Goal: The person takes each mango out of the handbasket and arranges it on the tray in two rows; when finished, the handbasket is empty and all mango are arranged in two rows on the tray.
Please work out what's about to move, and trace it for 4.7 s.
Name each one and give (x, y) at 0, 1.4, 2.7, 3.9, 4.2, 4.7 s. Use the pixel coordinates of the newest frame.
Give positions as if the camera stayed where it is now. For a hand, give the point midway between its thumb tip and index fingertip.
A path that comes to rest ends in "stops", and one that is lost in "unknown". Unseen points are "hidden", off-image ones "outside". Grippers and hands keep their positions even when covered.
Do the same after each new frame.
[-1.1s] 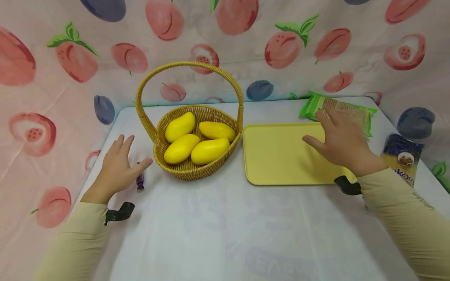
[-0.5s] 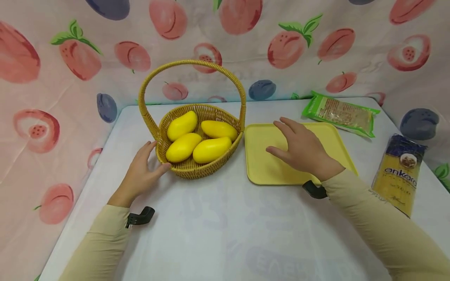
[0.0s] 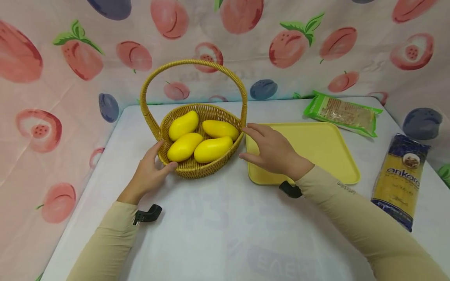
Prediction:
yellow mango: (213, 150) (209, 151) (207, 141) (234, 143) (245, 143) (258, 141)
right hand: (243, 143) (208, 147) (209, 139) (236, 141) (247, 141) (260, 139)

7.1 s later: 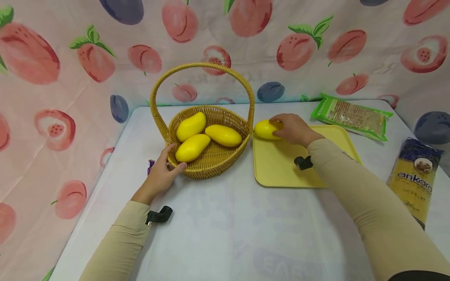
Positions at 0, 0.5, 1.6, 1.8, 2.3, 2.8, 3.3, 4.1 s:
right hand: (272, 128) (273, 125) (243, 140) (235, 141) (223, 139) (219, 135) (218, 132) (219, 131)

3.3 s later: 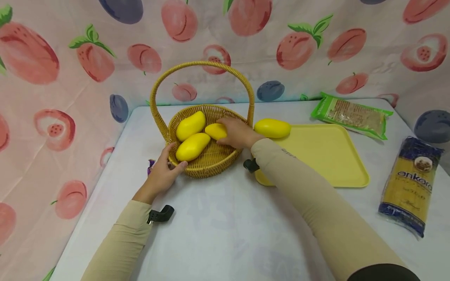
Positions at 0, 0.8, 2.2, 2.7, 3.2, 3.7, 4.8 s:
yellow mango: (220, 132) (220, 134) (220, 134) (228, 136) (241, 138) (256, 139) (296, 139)
right hand: (218, 132) (218, 131) (223, 134) (232, 137) (245, 138) (261, 139) (300, 140)

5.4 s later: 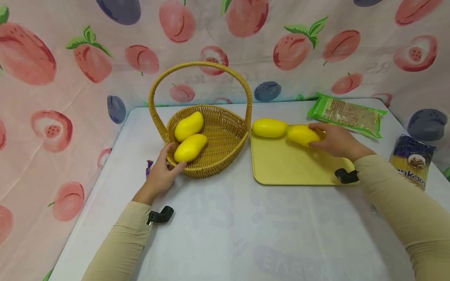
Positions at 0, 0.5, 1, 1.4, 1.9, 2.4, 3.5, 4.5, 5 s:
yellow mango: (305, 135) (311, 133) (315, 130) (317, 129) (318, 127) (321, 126) stops
right hand: (309, 135) (315, 133) (319, 130) (322, 128) (325, 125) (329, 124) (277, 128) (210, 142) (200, 145)

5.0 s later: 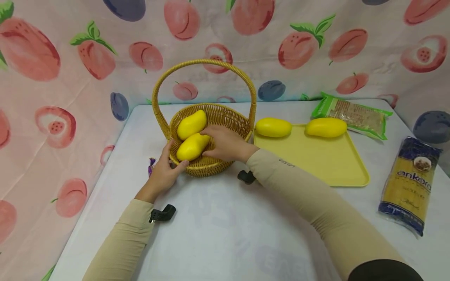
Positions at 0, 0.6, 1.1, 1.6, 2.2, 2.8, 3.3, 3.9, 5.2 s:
yellow mango: (193, 147) (193, 150) (192, 151) (192, 152) (192, 154) (194, 151) (211, 139) (232, 135) (277, 148)
right hand: (203, 143) (195, 148) (196, 148) (197, 150) (197, 152) (197, 148) (213, 137) (234, 134) (280, 148)

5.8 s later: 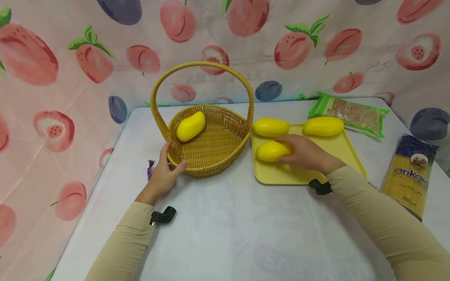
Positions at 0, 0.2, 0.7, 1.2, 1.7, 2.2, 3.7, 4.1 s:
yellow mango: (274, 151) (274, 152) (278, 157) (274, 160) (272, 166) (272, 165) hidden hidden
right hand: (277, 150) (277, 152) (276, 154) (274, 158) (268, 163) (266, 156) (197, 125) (196, 127)

